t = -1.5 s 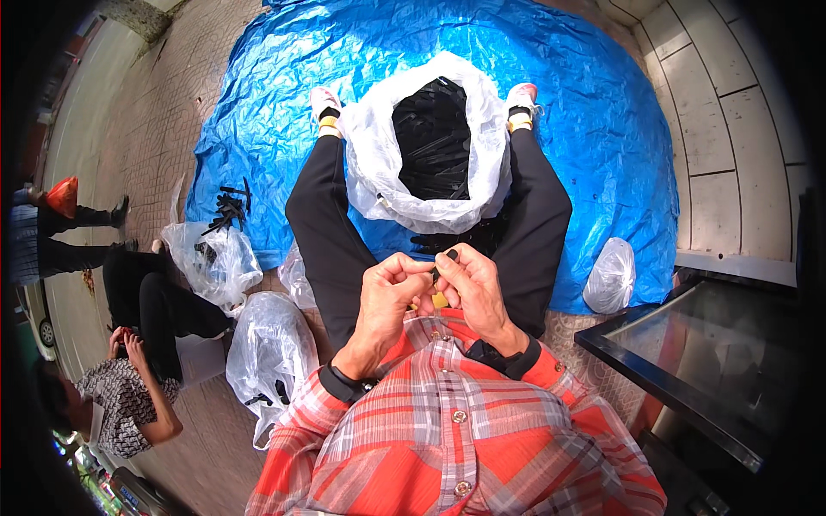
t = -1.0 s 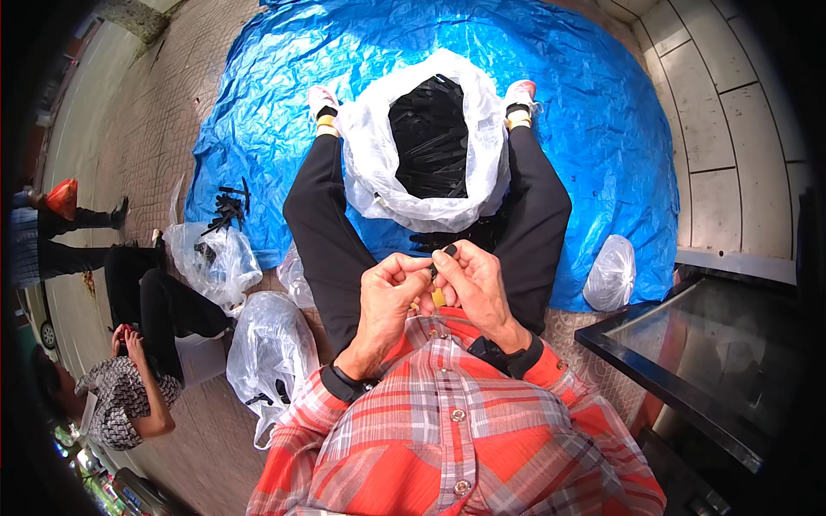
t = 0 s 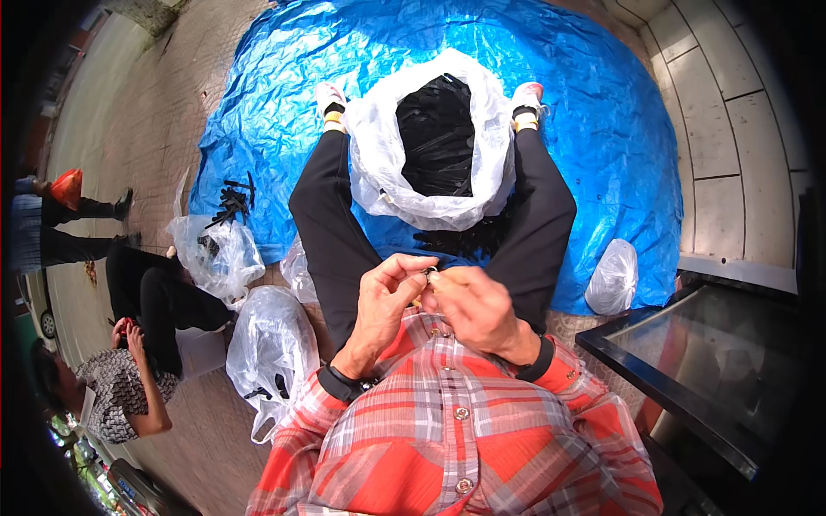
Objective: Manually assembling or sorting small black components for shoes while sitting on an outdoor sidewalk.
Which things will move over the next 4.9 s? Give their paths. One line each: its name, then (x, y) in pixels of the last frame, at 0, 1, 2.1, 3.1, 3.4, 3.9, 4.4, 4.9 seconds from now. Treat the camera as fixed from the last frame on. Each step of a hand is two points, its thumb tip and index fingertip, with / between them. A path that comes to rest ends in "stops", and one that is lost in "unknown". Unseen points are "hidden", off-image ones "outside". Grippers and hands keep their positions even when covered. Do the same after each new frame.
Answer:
black strap: (431, 272) (433, 303) (416, 271) (442, 272) (426, 277) (442, 291) hidden hidden
left hand: (420, 273)/(431, 262) (433, 304)/(444, 294) (425, 291)/(423, 267) (442, 280)/(442, 264) (440, 289)/(444, 271) (450, 308)/(456, 293) (455, 295)/(455, 280) (442, 280)/(452, 267)
right hand: (438, 294)/(442, 276) (444, 309)/(447, 297) (433, 278)/(423, 275) (451, 262)/(450, 251) (444, 275)/(442, 266) (457, 291)/(455, 278) (445, 274)/(443, 265) (456, 278)/(457, 277)

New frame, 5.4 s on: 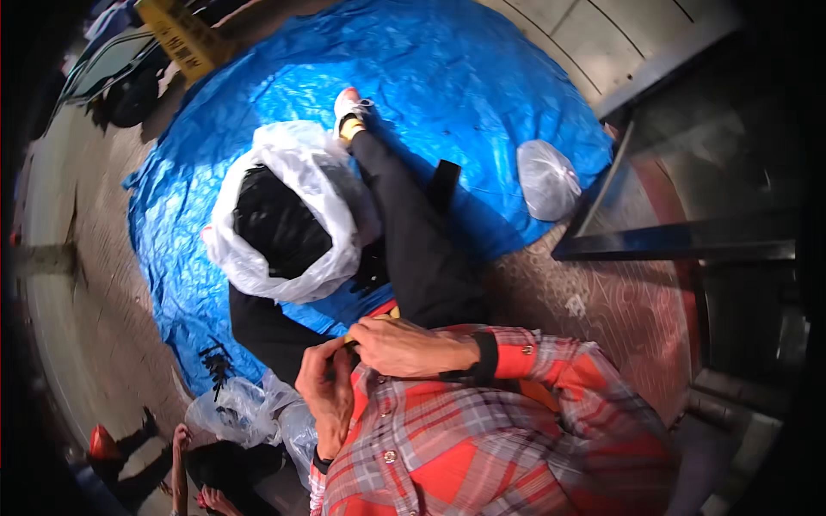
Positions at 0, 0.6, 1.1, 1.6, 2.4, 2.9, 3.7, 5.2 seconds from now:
black strap: hidden (378, 327) (372, 354) (366, 359) (416, 258) hidden hidden hidden
left hand: (347, 352)/(343, 342) (362, 323)/(353, 316) (359, 347)/(364, 341) (352, 352)/(348, 344) (341, 313)/(344, 308) (317, 243)/(300, 218) (322, 364)/(321, 364) (312, 339)/(311, 338)
right hand: (365, 349)/(368, 341) (396, 327)/(394, 324) (383, 355)/(384, 351) (376, 355)/(385, 357) (421, 265)/(420, 273) (403, 231)/(397, 225) (312, 227)/(296, 227) (308, 189)/(292, 182)

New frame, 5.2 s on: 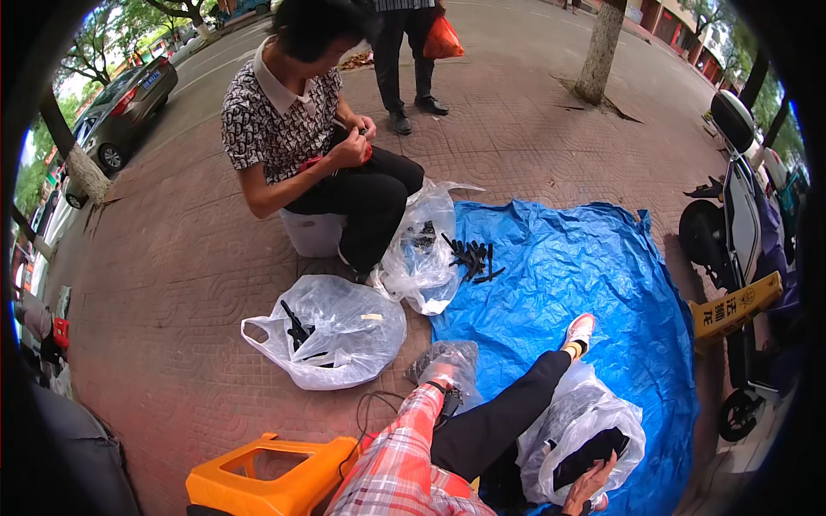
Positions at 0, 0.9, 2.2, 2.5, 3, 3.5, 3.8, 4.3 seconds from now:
black strap: hidden hidden (531, 513) (537, 512) (530, 494) (534, 501) (529, 499) (531, 475)
handful of small metal buckles: hidden (507, 446) (525, 489) hidden hidden hidden hidden hidden
left hand: (455, 370)/(456, 367) (513, 443)/(518, 442) (527, 501)/(539, 492) (531, 504)/(552, 501) (491, 504)/(511, 501) (503, 486)/(510, 482) (507, 490)/(520, 483) (524, 489)/(543, 479)
right hand: (602, 461)/(613, 450) (568, 495)/(584, 479) (541, 507)/(541, 501) (539, 506)/(542, 501) (522, 515)/(536, 511) (530, 513)/(543, 510) (530, 511)/(540, 507) (527, 492)/(535, 488)

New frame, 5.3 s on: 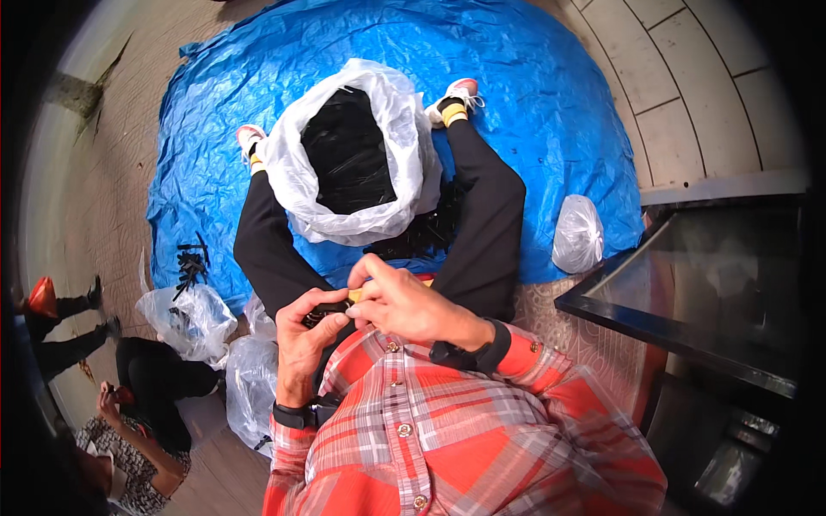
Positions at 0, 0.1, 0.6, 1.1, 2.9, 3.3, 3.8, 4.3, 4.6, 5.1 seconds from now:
black strap: (336, 307) (327, 319) (319, 336) (345, 293) (374, 284) (374, 287) (377, 292) (382, 293) stops
handful of small metal buckles: (314, 316) (309, 326) (302, 341) hidden (335, 303) (335, 306) (336, 307) (342, 308) stops
left hand: (347, 317)/(343, 293) (344, 327)/(338, 307) (338, 344)/(325, 324) (359, 291)/(348, 278) (359, 288)/(365, 282) (363, 292)/(368, 281) (367, 296)/(369, 286) (371, 297)/(375, 291) (372, 302)/(375, 292) (375, 303)/(377, 296)
right hand: (352, 310)/(355, 296) (360, 326)/(356, 302) (351, 325)/(357, 325) (347, 304)/(356, 285) (375, 271)/(374, 286) (383, 271)/(379, 284) (388, 272)/(382, 285) (390, 274)/(386, 286) stops

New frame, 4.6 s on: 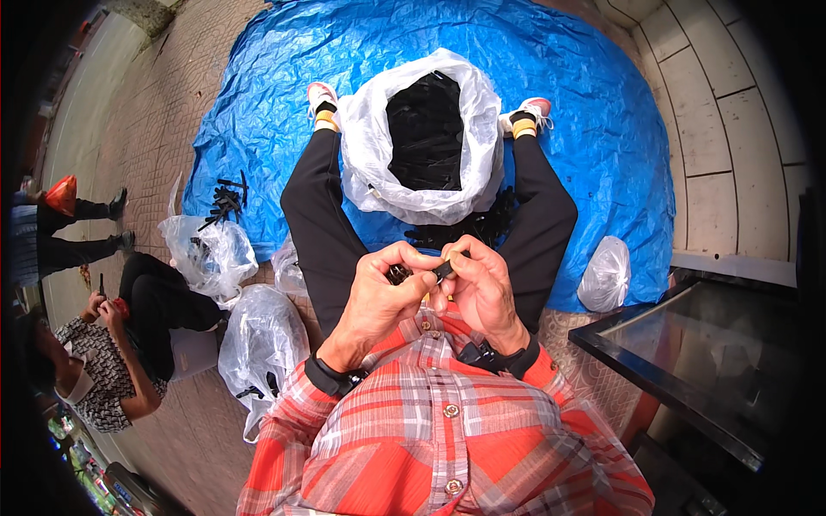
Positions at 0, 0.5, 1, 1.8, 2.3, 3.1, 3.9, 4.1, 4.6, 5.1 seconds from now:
black strap: (443, 270) (446, 267) (446, 276) (435, 279) (416, 268) (431, 275) (414, 273) (423, 276) hidden hidden
left hand: (431, 274)/(436, 265) (434, 275)/(437, 269) (433, 277)/(436, 274) (430, 274)/(435, 264) (423, 282)/(421, 259) (429, 287)/(426, 266) (433, 293)/(435, 269) (420, 275)/(426, 263) (405, 266)/(414, 260) (386, 249)/(406, 251)
right hand: (459, 254)/(449, 266) (460, 255)/(451, 265) (453, 268)/(447, 274) (439, 272)/(444, 277) (431, 269)/(425, 280) (441, 269)/(445, 258) (429, 268)/(432, 279) (434, 275)/(436, 286) (513, 220)/(515, 217) (435, 155)/(431, 147)

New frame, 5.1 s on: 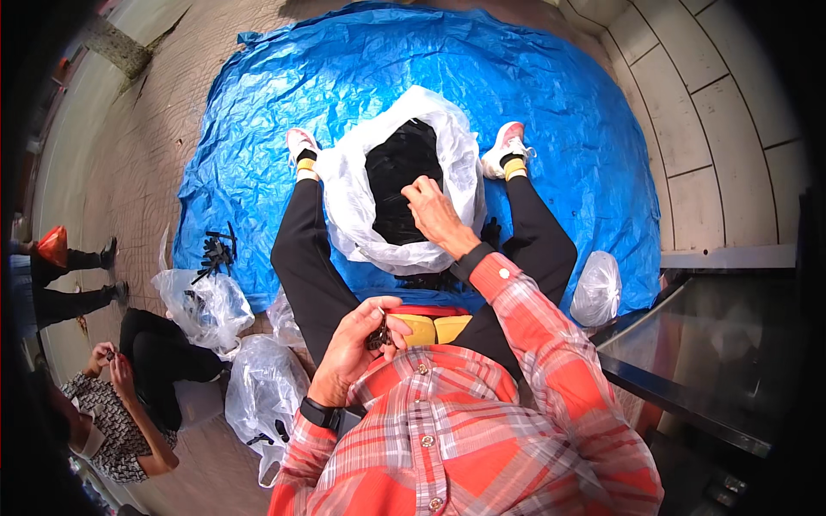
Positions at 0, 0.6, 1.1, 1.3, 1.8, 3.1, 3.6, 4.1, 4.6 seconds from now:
black strap: hidden hidden hidden (428, 198) (427, 293) (404, 342) (402, 317) (425, 308) (429, 315)
handful of small metal buckles: (378, 337) (380, 321) (379, 319) (377, 316) (373, 307) (379, 347) (383, 326) (385, 324) (394, 324)
left hand: (377, 310)/(396, 308) (384, 302)/(394, 296) (389, 309)/(396, 298) (384, 300)/(393, 289) (393, 310)/(394, 290) (420, 355)/(415, 333) (416, 318)/(406, 307) (413, 316)/(409, 313) (418, 320)/(420, 310)
right hand: (415, 204)/(411, 197) (423, 190)/(422, 182) (418, 199)/(415, 191) (428, 201)/(430, 184) (438, 312)/(433, 289) (429, 341)/(425, 345) (401, 334)/(419, 311) (425, 307)/(428, 308) (433, 308)/(435, 311)

